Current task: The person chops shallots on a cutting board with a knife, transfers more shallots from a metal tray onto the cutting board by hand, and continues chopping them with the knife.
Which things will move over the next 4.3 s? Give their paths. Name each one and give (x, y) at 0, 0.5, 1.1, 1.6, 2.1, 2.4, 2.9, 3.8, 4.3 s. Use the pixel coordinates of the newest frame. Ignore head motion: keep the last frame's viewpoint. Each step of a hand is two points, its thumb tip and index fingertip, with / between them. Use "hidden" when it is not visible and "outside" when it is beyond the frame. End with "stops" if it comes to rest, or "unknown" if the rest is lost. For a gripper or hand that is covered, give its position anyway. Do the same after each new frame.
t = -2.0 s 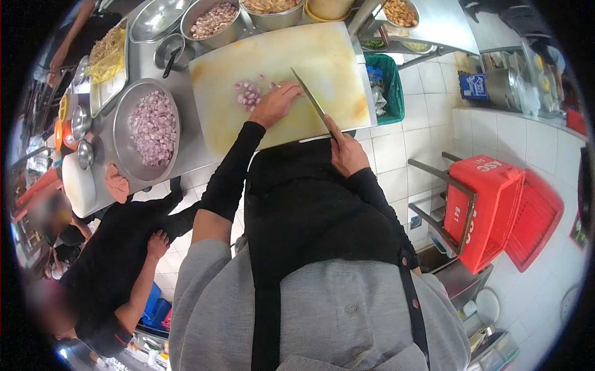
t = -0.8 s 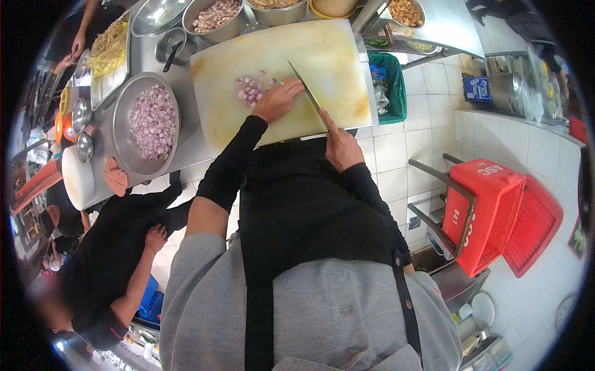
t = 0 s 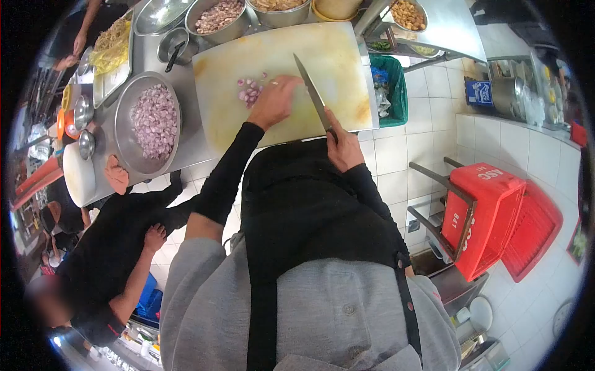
left hand: (288, 92)/(295, 82) (301, 97)/(302, 91) (297, 101)/(300, 94) (296, 103)/(303, 93) (297, 100)/(301, 94) (296, 100)/(302, 94) (295, 99)/(301, 94) (294, 99)/(298, 93) (300, 95)/(301, 89)
right hand: (330, 136)/(329, 107) (334, 137)/(332, 110) (338, 141)/(330, 113) (339, 140)/(330, 113) (339, 143)/(330, 113) (339, 143)/(331, 115) (341, 148)/(331, 113) (333, 140)/(324, 109) (334, 137)/(328, 108)

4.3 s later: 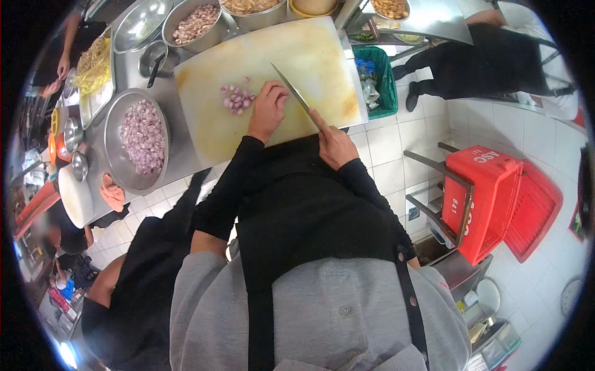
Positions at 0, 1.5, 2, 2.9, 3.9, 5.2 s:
chef's knife with black handle: (300, 99) (297, 99) (309, 81) (313, 87) (298, 108) (291, 112)
left hand: (284, 97)/(285, 90) (275, 100)/(284, 91) (254, 83)/(256, 64) (238, 91)/(239, 80) (270, 102)/(273, 92) (268, 105)/(273, 97)
right hand: (323, 136)/(314, 107) (320, 136)/(310, 105) (335, 116)/(327, 94) (366, 134)/(371, 144) (318, 139)/(327, 138) (313, 138)/(324, 139)

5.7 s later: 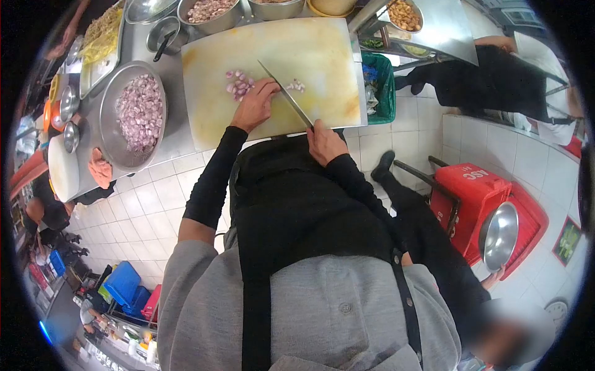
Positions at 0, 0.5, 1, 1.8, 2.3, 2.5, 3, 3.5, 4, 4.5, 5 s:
peeled purple shallot piece: (279, 89) (282, 91) (283, 87) (283, 86) (283, 86) (284, 87) (295, 86) hidden hidden hidden hidden
left hand: (272, 96)/(278, 88) (282, 89)/(282, 84) (275, 92)/(281, 85) (273, 94)/(282, 85) (273, 93)/(282, 85) (273, 95)/(283, 86) (247, 86)/(251, 77) (279, 88)/(281, 81) (276, 90)/(280, 84) (273, 93)/(280, 85) (273, 94)/(281, 85)
right hand: (308, 130)/(319, 131) (317, 131)/(328, 132) (317, 132)/(328, 135) (316, 128)/(327, 131) (317, 129)/(328, 131) (314, 128)/(323, 129) (316, 136)/(326, 136) (319, 132)/(329, 135) (322, 132)/(332, 135) (315, 128)/(325, 131) (310, 125)/(320, 126)

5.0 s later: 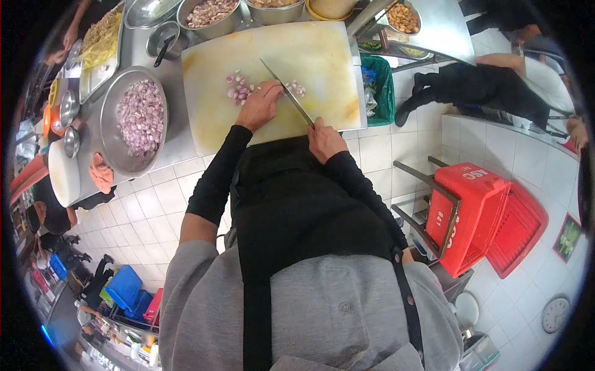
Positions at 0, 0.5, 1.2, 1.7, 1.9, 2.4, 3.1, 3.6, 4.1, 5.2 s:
chef's knife with black handle: (294, 100) (308, 94) (302, 101) (299, 103) (298, 102) (296, 100) (293, 98) (292, 108) (301, 104) (300, 106)
peeled purple shallot piece: (282, 90) (286, 94) (281, 88) (283, 87) (282, 87) (283, 87) (282, 86) (293, 85) hidden hidden
left hand: (273, 98)/(281, 90) (281, 97)/(283, 90) (276, 92)/(281, 84) (272, 94)/(280, 86) (271, 94)/(280, 85) (272, 95)/(280, 85) (271, 96)/(281, 86) (226, 87)/(231, 78) (269, 88)/(271, 83) (281, 95)/(283, 88)

